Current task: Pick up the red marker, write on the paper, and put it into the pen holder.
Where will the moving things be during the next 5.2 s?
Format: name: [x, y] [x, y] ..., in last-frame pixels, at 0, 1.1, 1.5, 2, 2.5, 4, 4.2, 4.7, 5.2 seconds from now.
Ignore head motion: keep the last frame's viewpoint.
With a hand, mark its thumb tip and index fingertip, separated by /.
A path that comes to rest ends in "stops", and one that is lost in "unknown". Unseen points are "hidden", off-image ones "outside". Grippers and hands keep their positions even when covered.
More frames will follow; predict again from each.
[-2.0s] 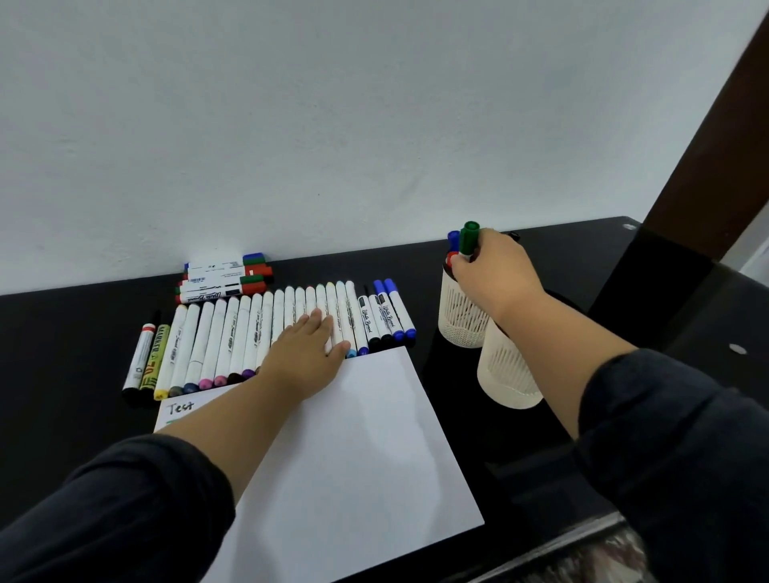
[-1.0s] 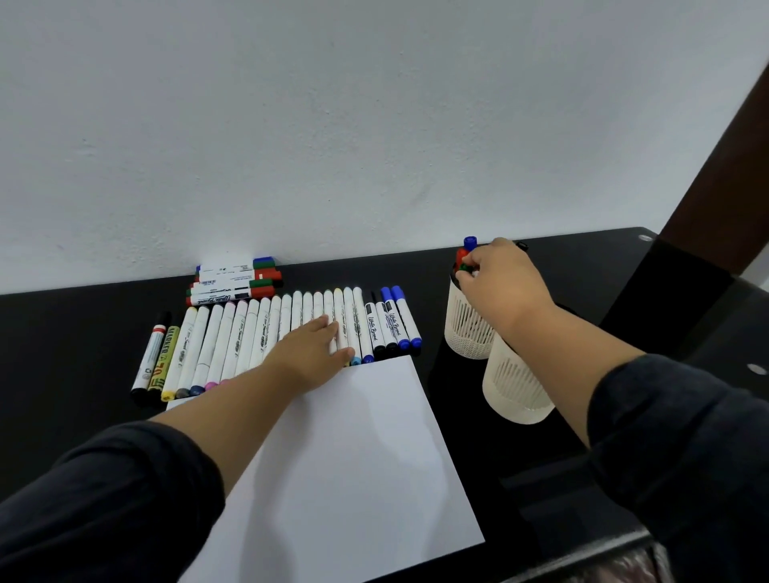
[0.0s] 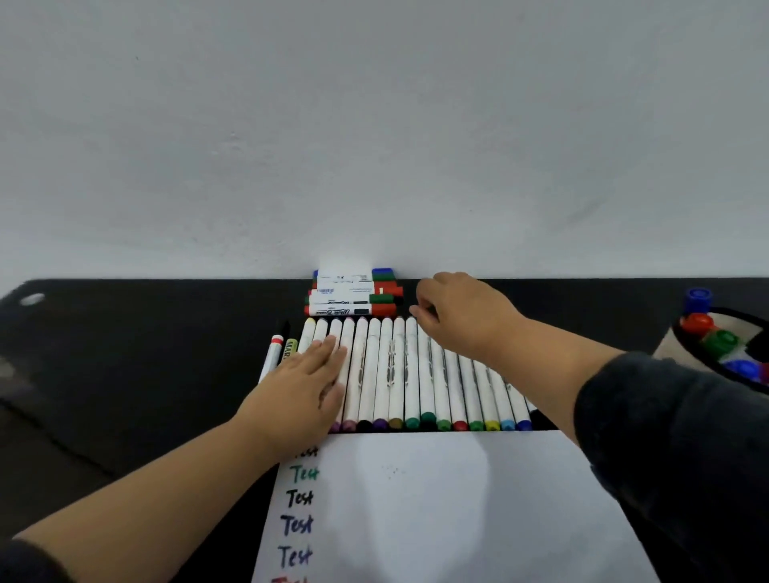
red-capped whiteboard marker: [348, 310] [343, 298] [367, 292] [351, 360] [299, 506] outside outside [307, 576] outside
red marker cap: [383, 310] [400, 322] [407, 327] [349, 422] [283, 564] outside outside outside outside
left hand: [347, 373]/[349, 330] [342, 378]/[344, 334] [349, 372]/[350, 334] [365, 447]/[367, 432] outside/[303, 541] outside outside outside outside
right hand: [409, 300]/[420, 300] [371, 289]/[353, 281] [380, 313]/[378, 300] [350, 380]/[343, 376] [279, 450]/[294, 503] [309, 540]/outside [311, 537]/outside [309, 527]/[302, 559] [315, 533]/[309, 562]

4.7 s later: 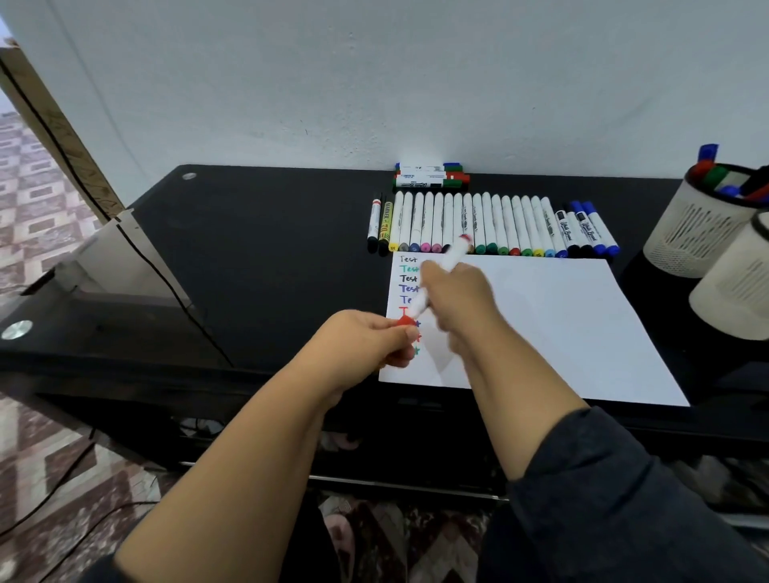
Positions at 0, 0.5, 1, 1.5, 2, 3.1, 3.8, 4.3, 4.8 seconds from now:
red-capped whiteboard marker: [437, 275] [463, 275] [462, 324] [444, 335] [453, 331] [464, 329] [481, 303] [464, 301] [448, 293]
red marker cap: [405, 323] [368, 313] [361, 307] [360, 308] [361, 311] [363, 316] [395, 331] [393, 329] [392, 318]
left hand: [418, 333]/[422, 348] [382, 313]/[367, 296] [371, 308]/[364, 295] [369, 308]/[368, 302] [370, 309]/[366, 299] [374, 316]/[367, 299] [412, 344]/[408, 317] [414, 340]/[410, 307] [408, 326]/[406, 298]
right hand: [434, 261]/[429, 278] [441, 257]/[434, 278] [426, 311]/[451, 328] [408, 318]/[431, 336] [419, 319]/[440, 336] [437, 322]/[457, 333] [444, 294]/[472, 310] [431, 286]/[455, 303] [407, 282]/[433, 295]

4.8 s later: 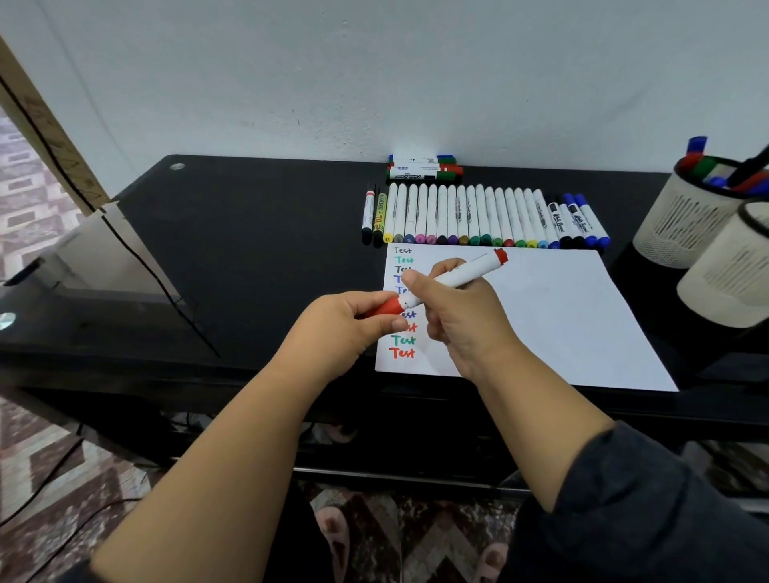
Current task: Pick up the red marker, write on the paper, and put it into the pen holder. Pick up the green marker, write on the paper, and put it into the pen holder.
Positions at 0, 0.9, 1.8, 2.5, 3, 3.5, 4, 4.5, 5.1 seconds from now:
red-capped whiteboard marker: [445, 281] [442, 276] [439, 257] [634, 174] [720, 156] [708, 156] [696, 161] [698, 166] [701, 170]
red marker cap: [388, 307] [390, 291] [399, 279] [634, 174] [741, 153] [717, 144] [697, 159] [699, 164] [701, 170]
left hand: [405, 314]/[402, 287] [392, 294]/[396, 278] [407, 278]/[405, 264] [570, 173]/[547, 162] [546, 219]/[524, 194] [534, 224]/[515, 199] [532, 225]/[514, 199] [520, 208]/[502, 186] [439, 201]/[428, 172]
right hand: [404, 271]/[430, 283] [432, 262]/[441, 273] [452, 245]/[472, 241] [646, 163]/[641, 143] [729, 140]/[735, 132] [704, 145]/[714, 142] [702, 144]/[703, 150] [687, 126]/[690, 140] [511, 130]/[512, 132]

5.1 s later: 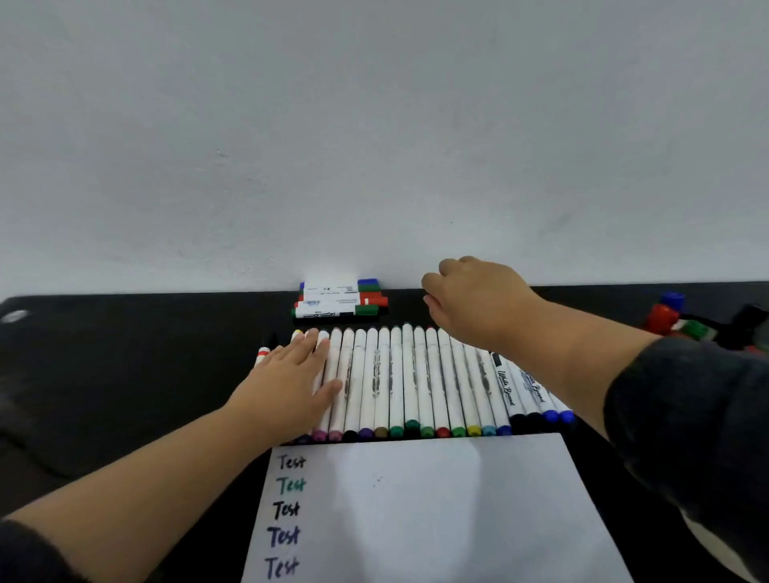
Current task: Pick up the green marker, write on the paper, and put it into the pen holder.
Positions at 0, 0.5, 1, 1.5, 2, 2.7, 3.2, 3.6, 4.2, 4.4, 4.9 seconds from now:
green-capped whiteboard marker: [335, 313] [335, 313] [326, 315] [353, 307] [352, 396] [338, 577] [346, 567] [338, 570] [321, 575] outside [415, 510]
green marker cap: [367, 310] hidden hidden hidden [350, 458] outside outside outside outside outside outside
left hand: [343, 371]/[331, 324] [337, 379]/[328, 334] [335, 381]/[325, 336] [331, 380]/[318, 337] [343, 515]/[341, 473] outside outside outside outside outside outside
right hand: [421, 286]/[426, 280] [345, 301]/[329, 291] [349, 311]/[335, 307] [367, 316]/[352, 298] [338, 399]/[343, 401] [326, 552]/outside [323, 522]/[334, 566] [328, 545]/outside [317, 548]/outside [313, 550]/outside [387, 494]/[391, 525]

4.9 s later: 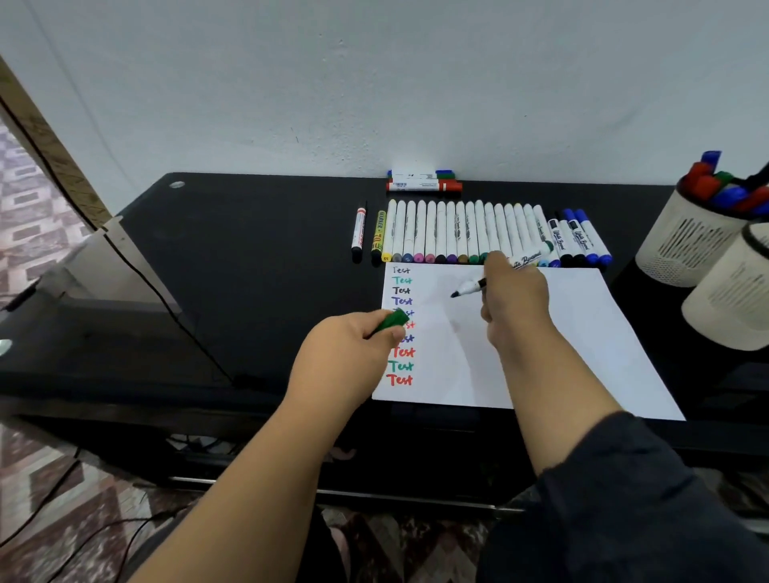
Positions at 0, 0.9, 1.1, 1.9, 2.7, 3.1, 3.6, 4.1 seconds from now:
green-capped whiteboard marker: [502, 272] [470, 233] [463, 244] [461, 247] [467, 245] [471, 245] [476, 240] [494, 244]
green marker cap: [392, 321] [378, 263] [375, 263] [383, 265] [386, 267] [387, 268] [389, 272] [417, 282]
left hand: [399, 321]/[396, 304] [384, 261]/[376, 245] [380, 261]/[373, 245] [387, 262]/[382, 246] [391, 265]/[384, 249] [392, 265]/[385, 248] [395, 271]/[388, 255] [427, 286]/[424, 275]
right hand: [484, 263]/[488, 275] [447, 231]/[459, 238] [442, 243]/[456, 248] [442, 250]/[458, 254] [449, 250]/[464, 253] [457, 248]/[468, 252] [461, 246]/[469, 247] [468, 245]/[484, 241]

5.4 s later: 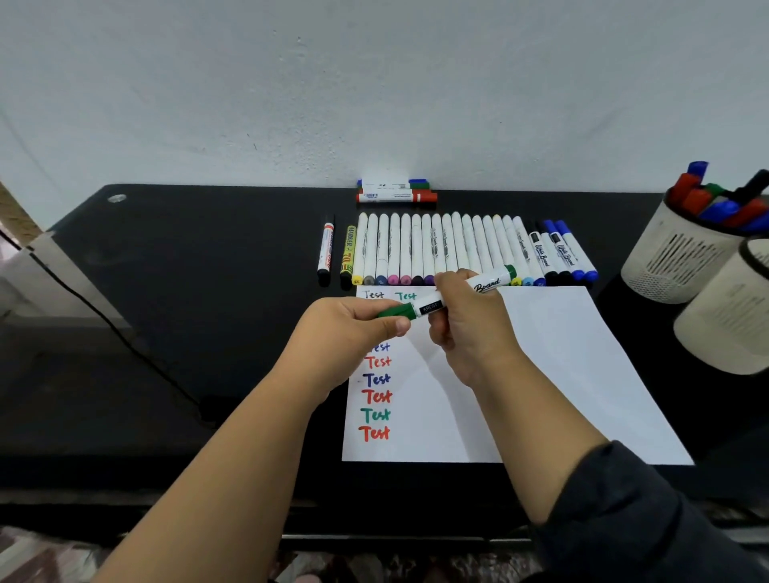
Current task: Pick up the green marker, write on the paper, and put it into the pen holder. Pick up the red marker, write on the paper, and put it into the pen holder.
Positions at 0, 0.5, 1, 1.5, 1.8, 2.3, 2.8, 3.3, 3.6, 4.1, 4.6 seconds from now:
green-capped whiteboard marker: [448, 296] [445, 296] [476, 287] [671, 215] outside [738, 187] [717, 194] [717, 191] [717, 187] [718, 182] hidden
green marker cap: [398, 313] [403, 316] [441, 296] [671, 215] outside [742, 183] [720, 190] [719, 185] [719, 183] [719, 181] hidden
left hand: [408, 317]/[408, 303] [412, 317]/[414, 307] [451, 292]/[446, 282] [569, 234]/[530, 208] [570, 262]/[537, 237] [542, 279]/[517, 240] [540, 278]/[516, 241] [543, 278]/[518, 238] [526, 263]/[507, 222] [433, 248]/[416, 213] [398, 252]/[387, 220]
right hand: [435, 285]/[455, 288] [439, 266]/[435, 293] [471, 288]/[462, 251] [643, 221]/[631, 190] [741, 196]/[732, 182] [713, 198]/[709, 204] [699, 197]/[706, 191] [694, 199]/[688, 203] [691, 173]/[692, 182] [533, 158]/[538, 163] [429, 187]/[425, 178]

